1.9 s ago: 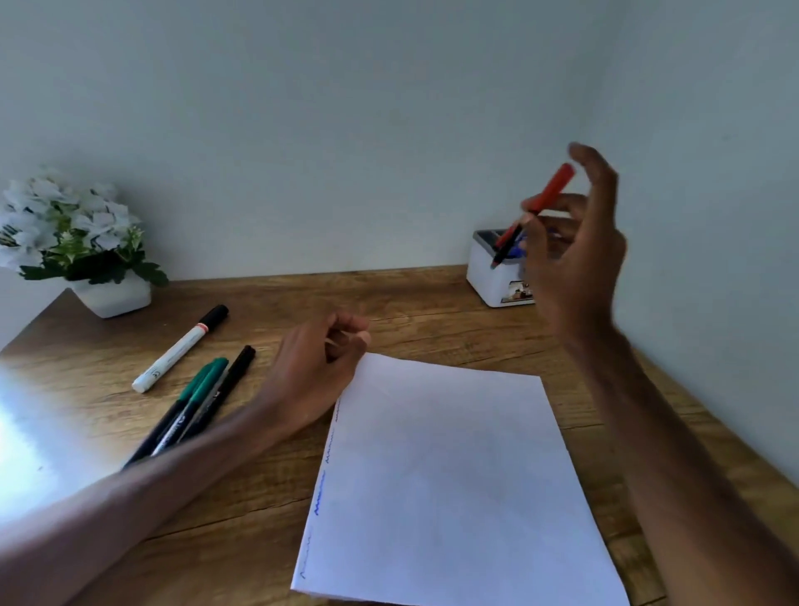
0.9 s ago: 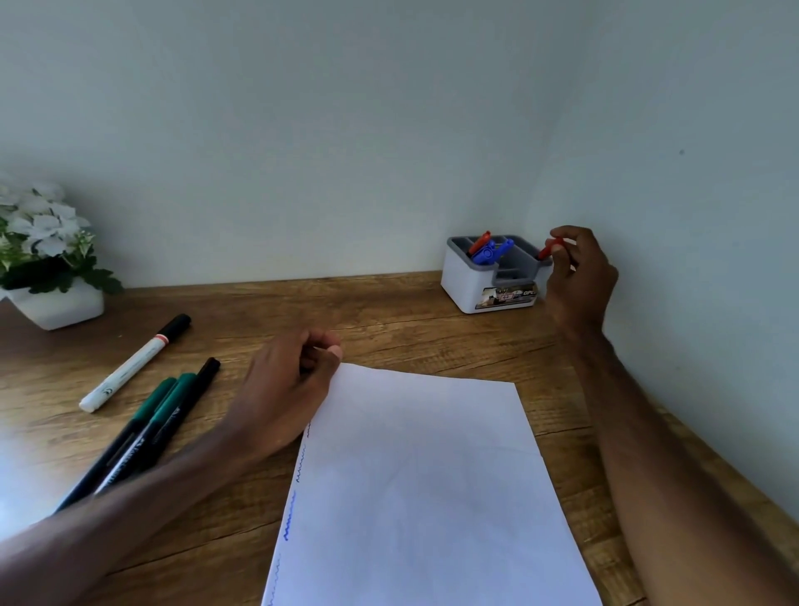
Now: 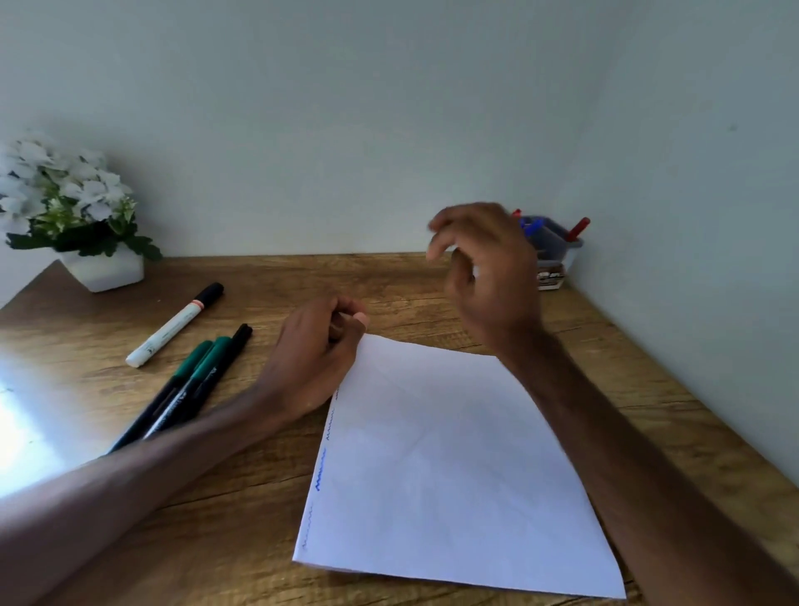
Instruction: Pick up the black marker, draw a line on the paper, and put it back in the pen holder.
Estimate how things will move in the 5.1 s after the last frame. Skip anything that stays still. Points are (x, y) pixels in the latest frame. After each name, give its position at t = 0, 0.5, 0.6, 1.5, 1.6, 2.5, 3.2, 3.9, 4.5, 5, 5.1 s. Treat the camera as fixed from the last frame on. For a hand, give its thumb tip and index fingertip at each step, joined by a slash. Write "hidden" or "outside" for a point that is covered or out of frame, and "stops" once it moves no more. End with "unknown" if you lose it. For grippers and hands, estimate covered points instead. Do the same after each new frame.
black-capped marker: (212, 377) (199, 389) (197, 391) (175, 411) (176, 410) (304, 320) (268, 383) (378, 451) (302, 521) (290, 531) (292, 528)
left hand: (360, 312)/(365, 312) (280, 336)/(291, 320) (264, 349)/(268, 328) (268, 375)/(257, 330) (270, 379)/(259, 331) (293, 339)/(289, 318) (283, 369)/(310, 321) (351, 468)/(347, 363) (344, 435)/(341, 385) stops
right hand: (469, 251)/(440, 251) (365, 340)/(343, 365) (364, 348)/(336, 371) (381, 325)/(340, 333) (381, 325)/(340, 334) (357, 268)/(338, 273) (297, 350)/(313, 354) (400, 379)/(376, 394) (336, 507)/(327, 510) (322, 523)/(318, 521) (320, 526)/(317, 525)

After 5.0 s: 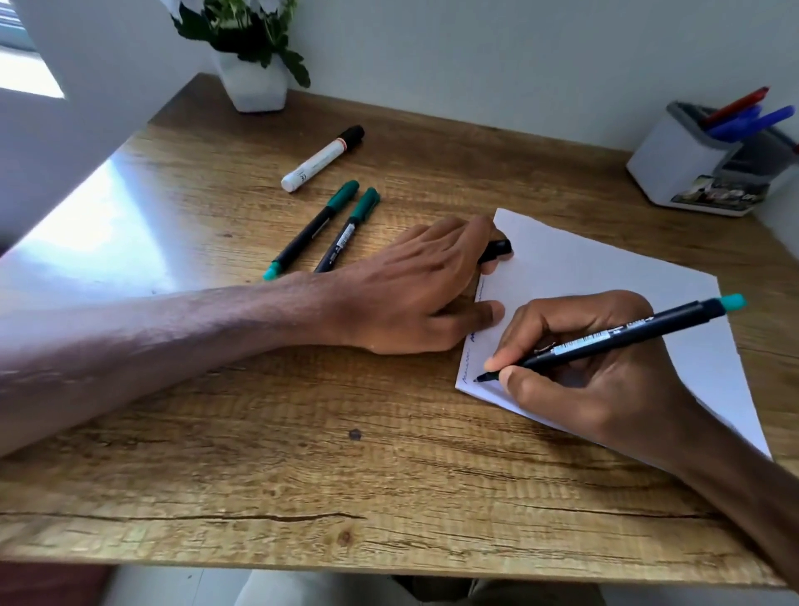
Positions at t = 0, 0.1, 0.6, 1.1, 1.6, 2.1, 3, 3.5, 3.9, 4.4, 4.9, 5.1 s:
black-capped marker: (612, 339) (608, 340) (607, 339) (602, 332) (602, 327) (645, 304) (667, 285) (674, 278) (632, 276) (606, 259) (595, 244) (647, 202)
left hand: (502, 299)/(495, 252) (502, 299)/(496, 252) (502, 301)/(494, 252) (500, 302)/(494, 249) (501, 302)/(494, 251) (499, 269)/(483, 266) (499, 260)/(522, 240) (507, 255)/(519, 236) (520, 262)/(531, 239) (521, 257)/(525, 241) (521, 256)/(535, 236) (526, 204)/(538, 184)
right hand: (497, 372)/(493, 370) (495, 374)/(490, 372) (491, 368)/(488, 368) (489, 361)/(486, 360) (492, 353)/(486, 355) (529, 303)/(521, 306) (583, 268)/(569, 260) (587, 260)/(573, 266) (557, 270)/(551, 254) (582, 259)/(570, 246) (564, 255)/(559, 231) (630, 235)/(619, 200)

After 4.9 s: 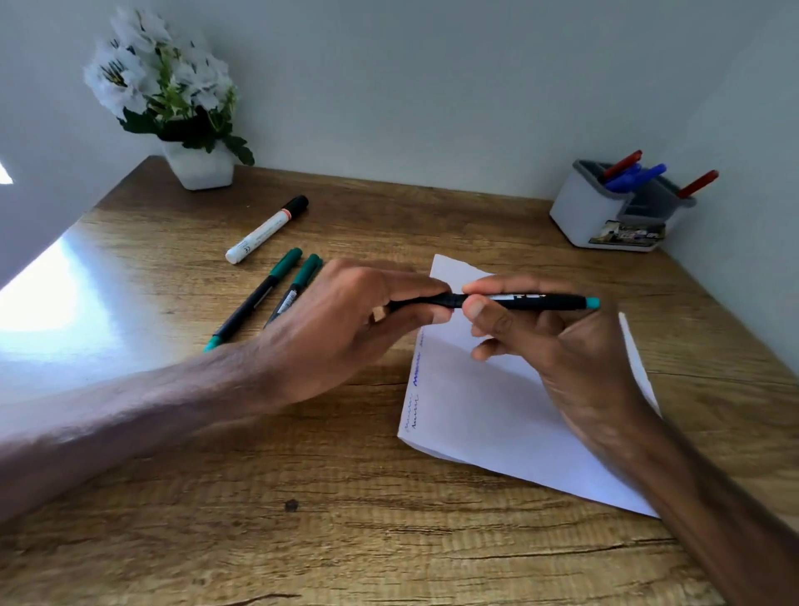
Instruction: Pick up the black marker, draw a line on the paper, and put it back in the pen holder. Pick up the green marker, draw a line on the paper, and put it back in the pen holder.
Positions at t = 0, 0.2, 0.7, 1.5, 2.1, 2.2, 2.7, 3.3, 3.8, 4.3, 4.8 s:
black-capped marker: (494, 301) (510, 270) (583, 195) (776, 132) (726, 158) (713, 168) (687, 192) stops
green-capped marker: (291, 296) (291, 296) (291, 296) (291, 296) (291, 296) (291, 296) (291, 296) (291, 296) (308, 290) (326, 283) (377, 265)
left hand: (441, 312)/(455, 292) (434, 269)/(445, 251) (570, 156)/(563, 170) (550, 324)/(560, 306) (550, 322)/(562, 304) (551, 322)/(563, 304) (550, 323)/(561, 306) (550, 319)/(560, 303) (398, 265)/(409, 266) (341, 274)/(322, 268) (395, 259)/(377, 265)
right hand: (477, 309)/(472, 288) (522, 291)/(513, 260) (573, 212)/(566, 200) outside (778, 129)/(773, 117) (754, 142)/(745, 131) (711, 196)/(699, 180) (625, 166)/(612, 155) (469, 252)/(442, 255) (456, 268)/(427, 276) (430, 248)/(426, 263)

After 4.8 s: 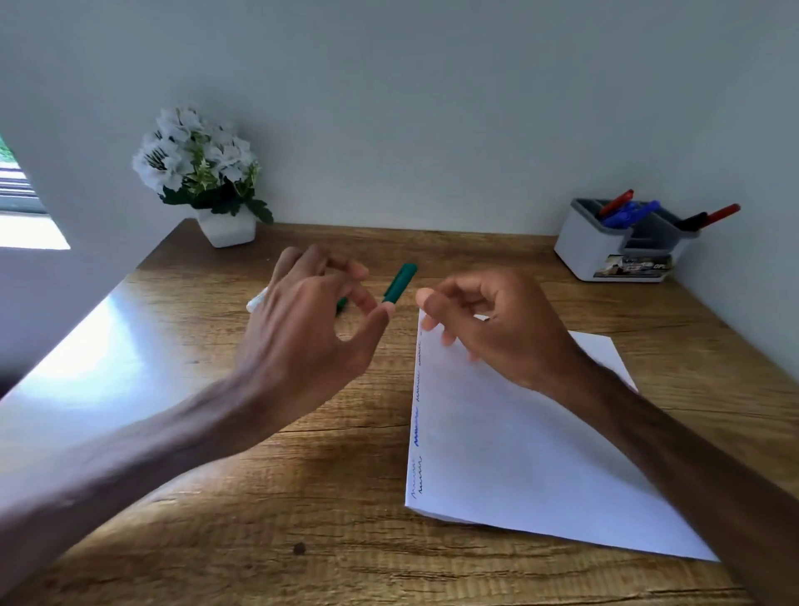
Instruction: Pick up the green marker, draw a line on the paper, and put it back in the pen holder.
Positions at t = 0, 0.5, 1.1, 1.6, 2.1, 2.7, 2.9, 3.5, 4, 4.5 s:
green-capped marker: (378, 312) (401, 345) (449, 316) (439, 320) (518, 316) (524, 404) (514, 398) (518, 410) (518, 405) (518, 399)
left hand: (393, 307)/(377, 312) (409, 325)/(393, 324) (403, 329)/(393, 263) (378, 332)/(394, 306) (414, 366)/(410, 359) (425, 404)/(435, 362) stops
right hand: (426, 295)/(424, 308) (414, 298)/(389, 305) (423, 311)/(417, 331) (429, 308)/(423, 323) (474, 330)/(452, 334) (436, 448)/(442, 437) (436, 438)/(435, 444) (432, 447)/(434, 451) (424, 445)/(431, 448) (429, 439)/(430, 443)

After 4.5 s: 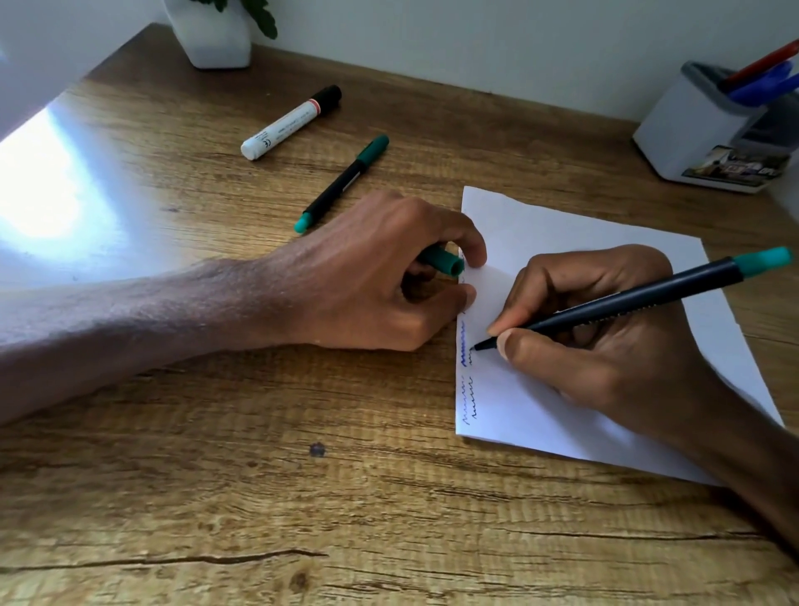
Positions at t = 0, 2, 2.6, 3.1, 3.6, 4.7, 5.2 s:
green-capped marker: (633, 300) (663, 247) (642, 243) (624, 240) (594, 254) outside outside
left hand: (480, 291)/(490, 255) (462, 245)/(489, 224) unknown
right hand: (489, 340)/(492, 344) (572, 233)/(533, 221) unknown

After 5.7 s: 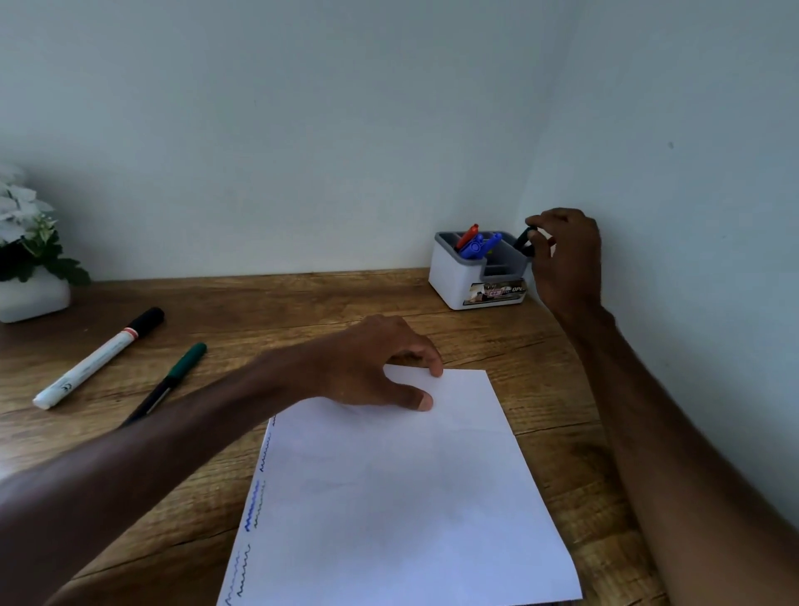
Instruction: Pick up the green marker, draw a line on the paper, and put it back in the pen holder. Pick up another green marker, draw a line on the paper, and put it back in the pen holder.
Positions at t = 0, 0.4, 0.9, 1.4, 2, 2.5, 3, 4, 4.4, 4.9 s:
green-capped marker: (159, 392) (159, 392) (159, 392) (164, 393) (218, 349) (344, 348) (268, 362) (374, 365) (367, 418) (361, 407)
left hand: (434, 395)/(446, 369) (436, 394)/(448, 368) (344, 355)/(362, 347) (179, 387)/(174, 354) (206, 363)/(192, 345) (214, 379)/(215, 372) (234, 402)/(248, 331) (239, 436)/(252, 384) (252, 534)/(283, 419) (251, 545)/(287, 412)
right hand: (539, 239)/(533, 224) (526, 227)/(528, 206) (354, 288)/(342, 284) (263, 425)/(250, 424) (255, 362)/(261, 381) (308, 294)/(280, 309) (247, 364)/(222, 390) (286, 377)/(285, 397) (277, 452)/(267, 459) (264, 479)/(258, 482)

